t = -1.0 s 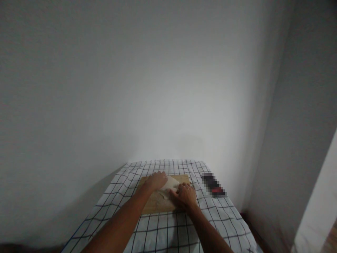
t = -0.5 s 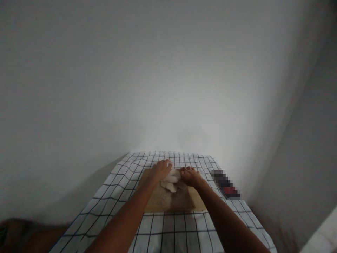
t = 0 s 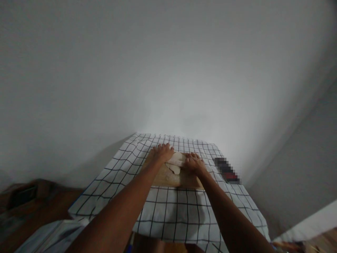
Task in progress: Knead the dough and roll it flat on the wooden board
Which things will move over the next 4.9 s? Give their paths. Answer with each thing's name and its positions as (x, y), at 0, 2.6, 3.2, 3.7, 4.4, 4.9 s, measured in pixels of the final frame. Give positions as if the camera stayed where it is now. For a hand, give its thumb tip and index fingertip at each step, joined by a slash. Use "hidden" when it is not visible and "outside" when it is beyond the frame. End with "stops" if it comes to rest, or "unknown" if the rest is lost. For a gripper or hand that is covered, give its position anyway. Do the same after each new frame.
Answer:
wooden rolling pin: (177, 162) (174, 172) (180, 162) (180, 162) (178, 168) (179, 162)
left hand: (172, 148)/(170, 148) (168, 167)/(169, 161) (174, 151)/(173, 146) (174, 151)/(173, 147) (170, 160)/(171, 154) (174, 150)/(173, 147)
right hand: (188, 160)/(186, 156) (186, 173)/(186, 172) unknown

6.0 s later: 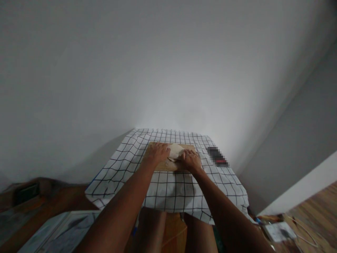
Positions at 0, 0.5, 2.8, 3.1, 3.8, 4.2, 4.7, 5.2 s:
wooden rolling pin: (175, 157) (176, 150) (174, 146) (174, 148) (171, 157) (172, 157) (172, 155) (169, 158)
pale sheet of dough: (175, 153) (174, 151) (175, 154) (175, 153) (173, 152) (173, 153) (167, 157) (165, 158)
left hand: (169, 149)/(169, 146) (172, 139)/(170, 138) (174, 136)/(169, 140) unknown
right hand: (183, 155)/(183, 154) (185, 144)/(186, 144) unknown

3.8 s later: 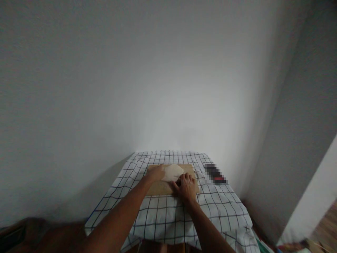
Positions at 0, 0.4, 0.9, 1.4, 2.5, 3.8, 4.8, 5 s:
pale sheet of dough: (173, 173) (173, 175) (167, 179) (165, 181) (168, 181) stops
left hand: (163, 172)/(165, 168) (176, 169)/(180, 167) (167, 169)/(165, 170) (162, 171)/(163, 170) unknown
right hand: (174, 181)/(180, 179) (172, 181)/(179, 178) (176, 179)/(182, 179) (172, 182)/(179, 181) (181, 174)/(181, 177) unknown

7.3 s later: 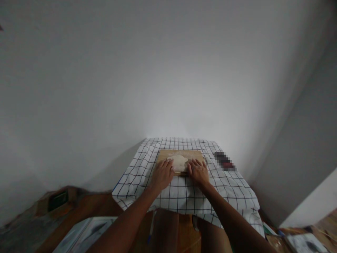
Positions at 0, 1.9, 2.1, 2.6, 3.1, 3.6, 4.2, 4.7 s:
wooden rolling pin: (180, 169) (181, 157) (182, 158) (179, 164) (181, 157) (180, 152) (182, 154) (181, 159)
left hand: (173, 168)/(174, 160) (175, 151)/(174, 147) (174, 154)/(174, 151) (173, 164)/(174, 157) (175, 151)/(175, 146) (175, 142)/(174, 143) (176, 150)/(175, 146) (174, 159)/(175, 152)
right hand: (189, 165)/(189, 164) (190, 154)/(190, 152) (189, 158)/(189, 158) (187, 162)/(189, 161) (188, 151)/(188, 152) (187, 144)/(188, 147) (189, 152)/(190, 154) (189, 161)/(188, 161)

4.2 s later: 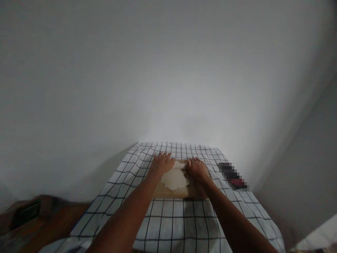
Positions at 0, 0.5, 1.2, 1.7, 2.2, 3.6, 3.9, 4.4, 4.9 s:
wooden rolling pin: (180, 165) (179, 173) (181, 168) (183, 162) (181, 163) (179, 177) (182, 173) (181, 163) (180, 163)
left hand: (172, 159)/(171, 154) (170, 173)/(171, 163) (174, 161)/(174, 156) (177, 149)/(174, 151) (175, 159)/(175, 157) (174, 188)/(172, 173) (176, 172)/(175, 163) (179, 155)/(178, 153) (178, 153)/(176, 151)
right hand: (189, 163)/(189, 165) (190, 177)/(188, 176) (192, 162)/(192, 165) (192, 154)/(193, 155) (192, 160)/(191, 161) (191, 178)/(192, 177) (189, 175)/(191, 171) (189, 159)/(189, 161) (188, 157)/(187, 159)

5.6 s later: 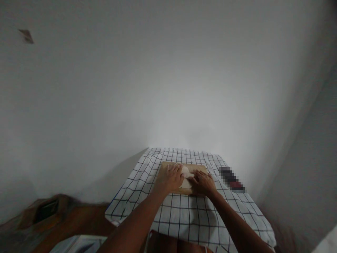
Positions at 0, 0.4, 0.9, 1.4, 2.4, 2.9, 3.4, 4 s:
wooden rolling pin: (187, 175) (188, 168) (195, 162) stops
left hand: (183, 175)/(183, 166) (170, 176)/(171, 165) (184, 177)/(182, 165) (181, 173)/(179, 171) (183, 174)/(183, 166) (192, 174)/(191, 166) (193, 172)/(190, 165) (183, 177)/(182, 170)
right hand: (191, 178)/(192, 173) (196, 174)/(199, 174) (198, 168)/(201, 169) stops

